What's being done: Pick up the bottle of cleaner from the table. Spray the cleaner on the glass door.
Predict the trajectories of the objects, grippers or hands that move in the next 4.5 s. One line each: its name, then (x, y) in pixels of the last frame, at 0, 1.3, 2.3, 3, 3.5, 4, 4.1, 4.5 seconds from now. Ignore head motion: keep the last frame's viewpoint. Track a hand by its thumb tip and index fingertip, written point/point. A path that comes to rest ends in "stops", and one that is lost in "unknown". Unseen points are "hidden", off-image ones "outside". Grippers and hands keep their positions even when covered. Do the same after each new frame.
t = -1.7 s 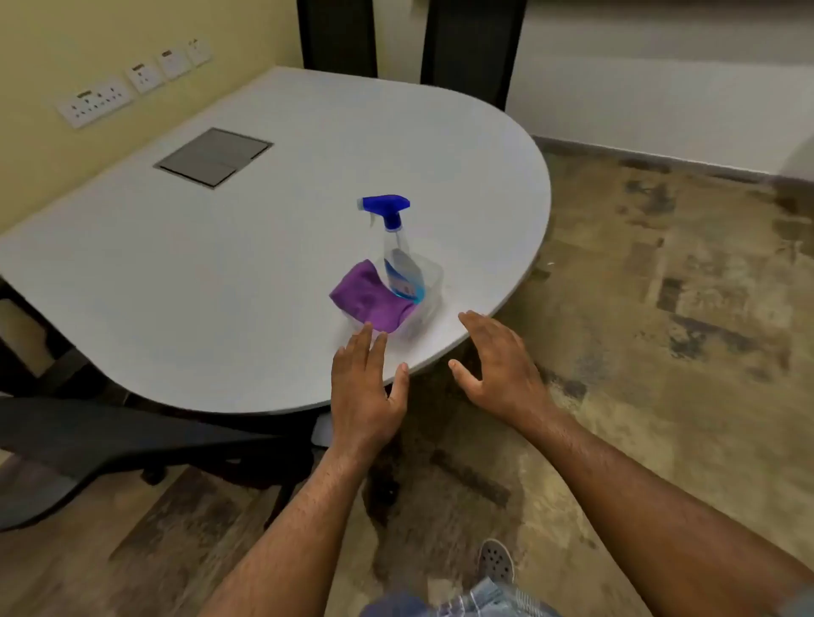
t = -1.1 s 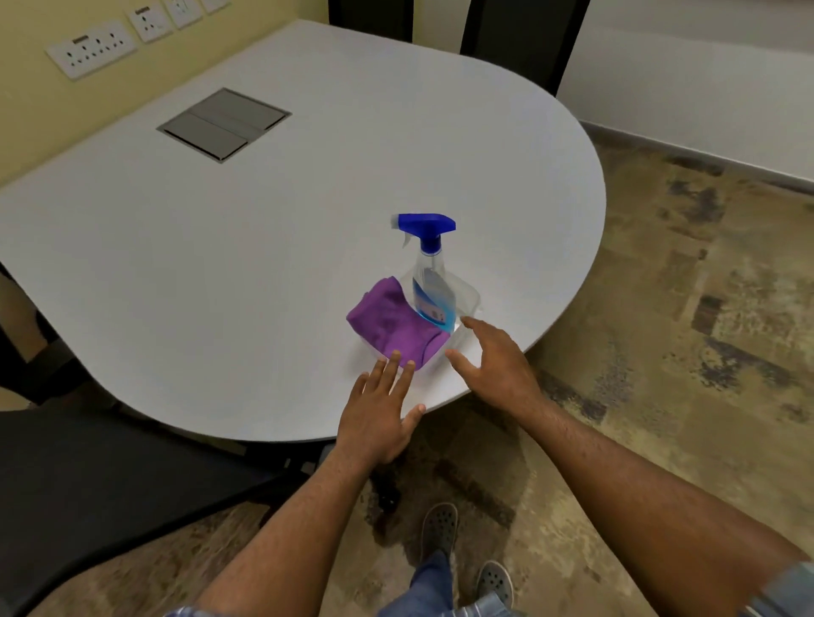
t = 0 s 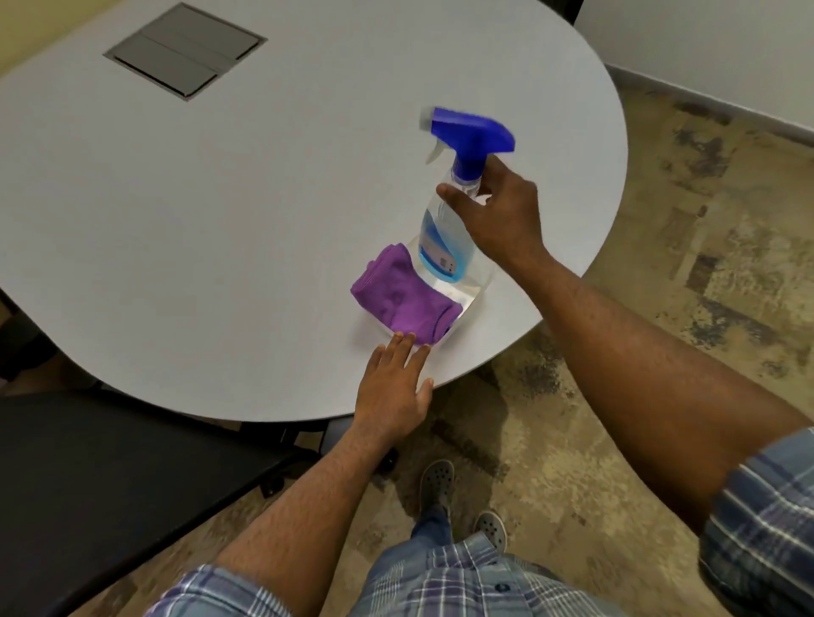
left hand: (436, 373)/(424, 335) outside unknown

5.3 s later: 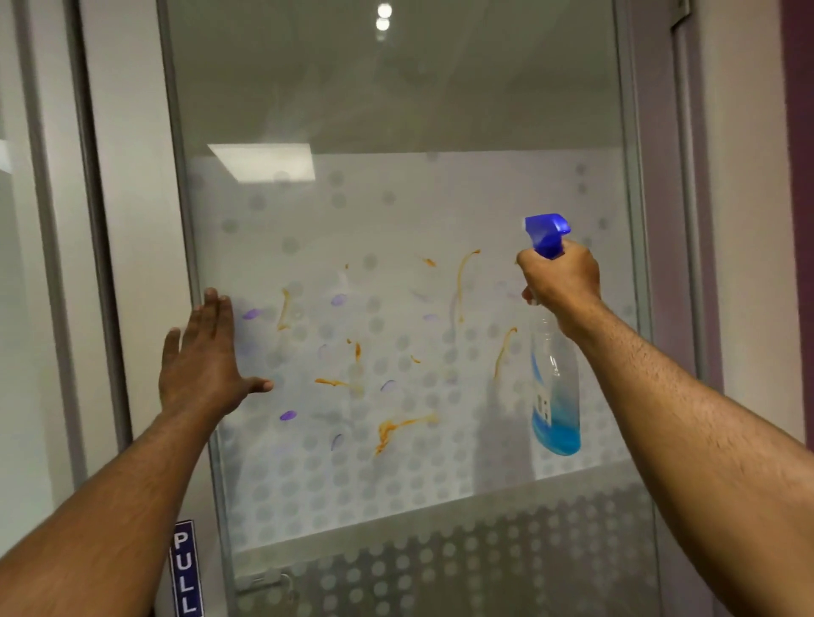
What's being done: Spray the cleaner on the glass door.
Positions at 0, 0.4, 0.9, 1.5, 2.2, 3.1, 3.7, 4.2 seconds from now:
spray bottle with blue trigger head: (552, 341) (616, 358) (618, 457) (508, 527) (407, 588) outside hidden hidden
left hand: (273, 382)/(214, 296) (272, 384)/(215, 298) (272, 385)/(214, 296) (270, 386)/(217, 297) (270, 383)/(217, 295) outside unknown
right hand: (527, 257)/(534, 261) (594, 269)/(608, 267) (588, 361)/(602, 366) (464, 431)/(480, 433) (364, 474)/(381, 472) outside unknown

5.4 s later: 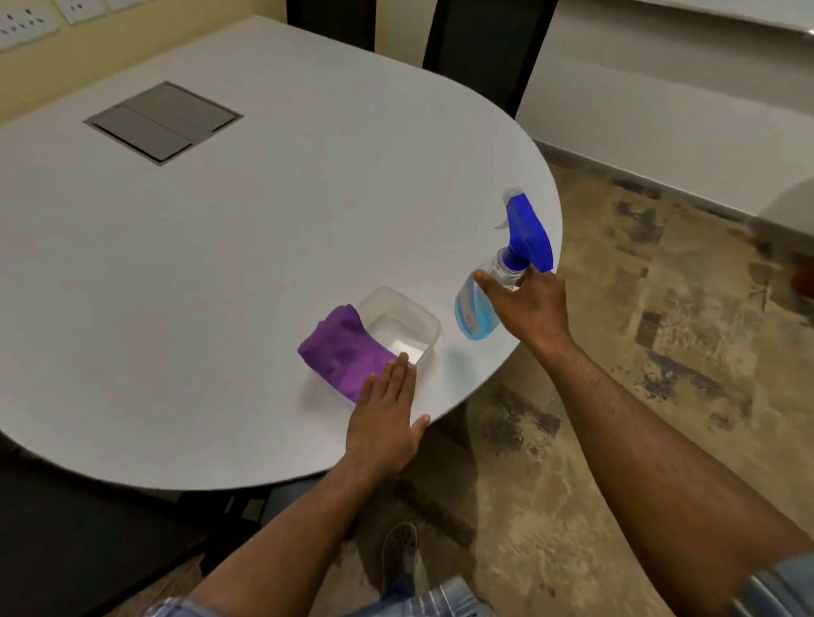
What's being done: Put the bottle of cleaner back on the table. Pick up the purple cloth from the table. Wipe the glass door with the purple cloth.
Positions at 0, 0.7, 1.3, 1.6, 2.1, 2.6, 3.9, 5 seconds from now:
spray bottle with blue trigger head: (496, 280) (478, 290) (482, 286) (482, 286) (482, 286) (482, 286) hidden hidden
purple cloth: (345, 352) (345, 352) (345, 352) (357, 361) (355, 362) (360, 323) hidden hidden
left hand: (431, 411)/(409, 357) (419, 423)/(398, 370) (368, 346)/(349, 321) (354, 328)/(338, 311) (343, 329)/(329, 324) (332, 296)/(330, 287) unknown
right hand: (479, 269)/(507, 256) (466, 283)/(490, 272) (409, 350)/(419, 339) (378, 364)/(395, 353) (382, 377)/(392, 361) (392, 339)/(404, 329) unknown

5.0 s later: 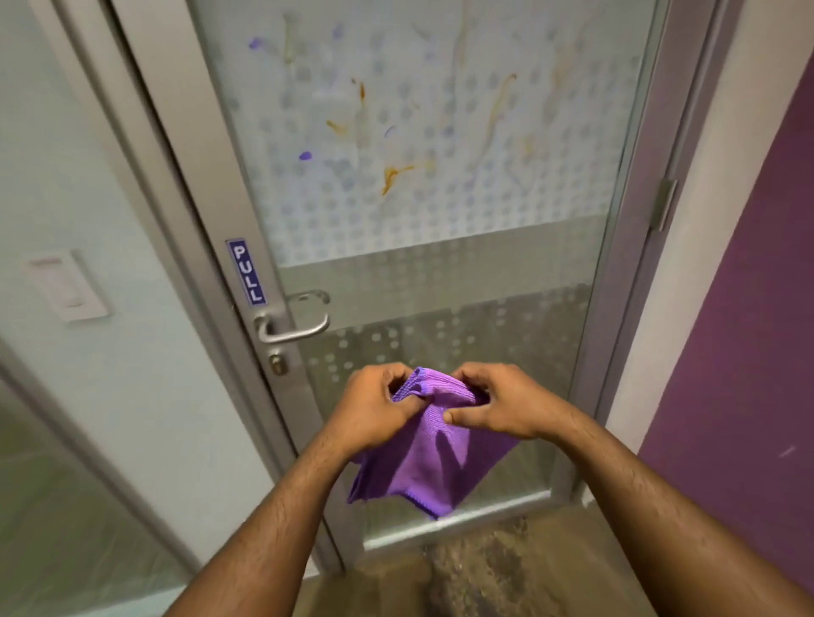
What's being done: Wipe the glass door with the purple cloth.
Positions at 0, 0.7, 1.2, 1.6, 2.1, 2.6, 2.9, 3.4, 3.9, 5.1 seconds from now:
purple cloth: (432, 445) (492, 368) (493, 317) (469, 235) (459, 131) outside outside outside outside hidden
left hand: (424, 396)/(421, 394) (492, 313)/(492, 314) (466, 276)/(468, 277) (423, 196)/(420, 195) (500, 12)/(508, 24) outside outside outside outside unknown
right hand: (445, 415)/(456, 404) (489, 328)/(485, 341) (505, 315)/(513, 315) (506, 197)/(512, 195) (481, 98)/(478, 73) (488, 22)/outside outside outside outside unknown

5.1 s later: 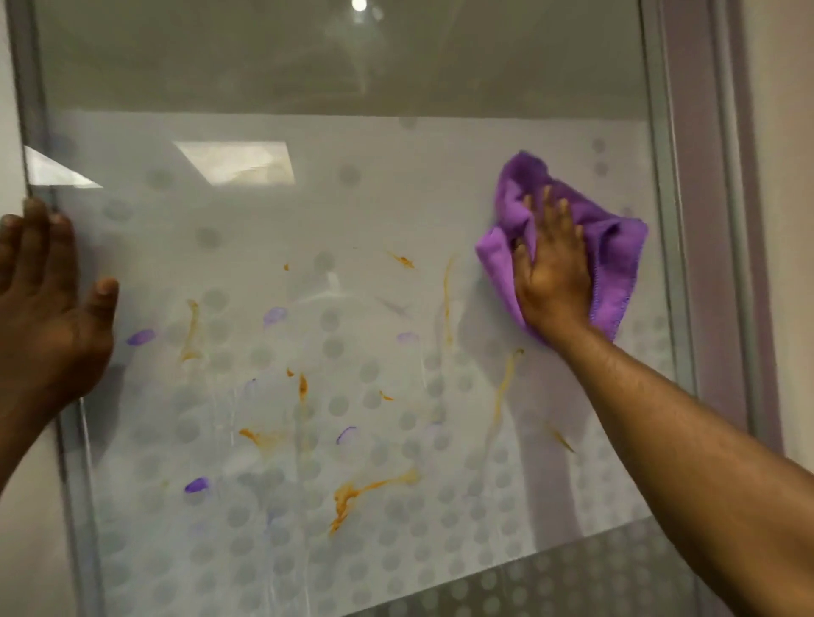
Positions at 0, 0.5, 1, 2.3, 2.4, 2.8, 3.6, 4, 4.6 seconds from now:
purple cloth: hidden (516, 252) (419, 265) (335, 316) (348, 276) (232, 289) (221, 315) (210, 339) (233, 422)

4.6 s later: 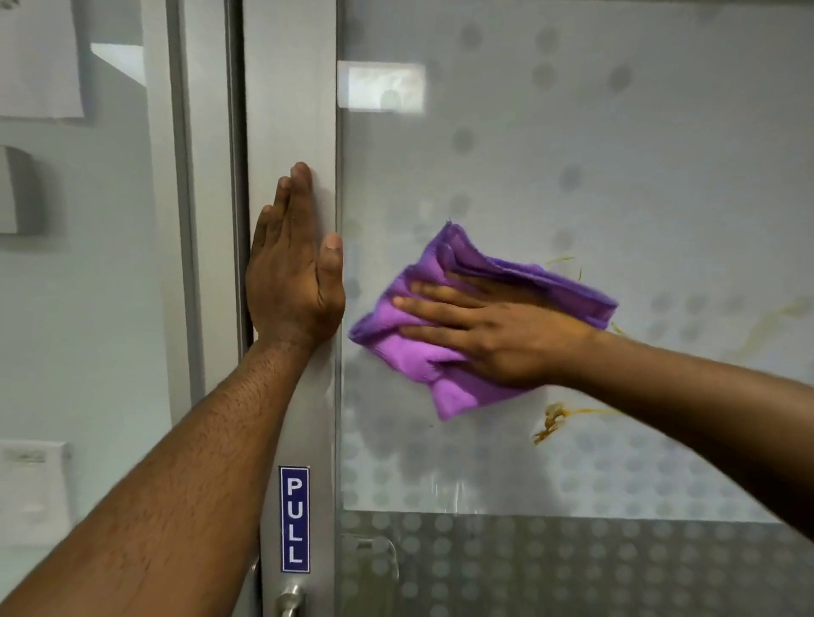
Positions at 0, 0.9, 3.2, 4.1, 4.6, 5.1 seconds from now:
purple cloth: (473, 321) (452, 299) outside (751, 282) outside (658, 319)
left hand: (325, 233)/(291, 173) (325, 241)/(292, 184) (428, 188)/(380, 141) unknown
right hand: (452, 323)/(413, 293) (407, 318)/(395, 271) outside (687, 288)/(703, 238) outside (610, 319)/(631, 268)

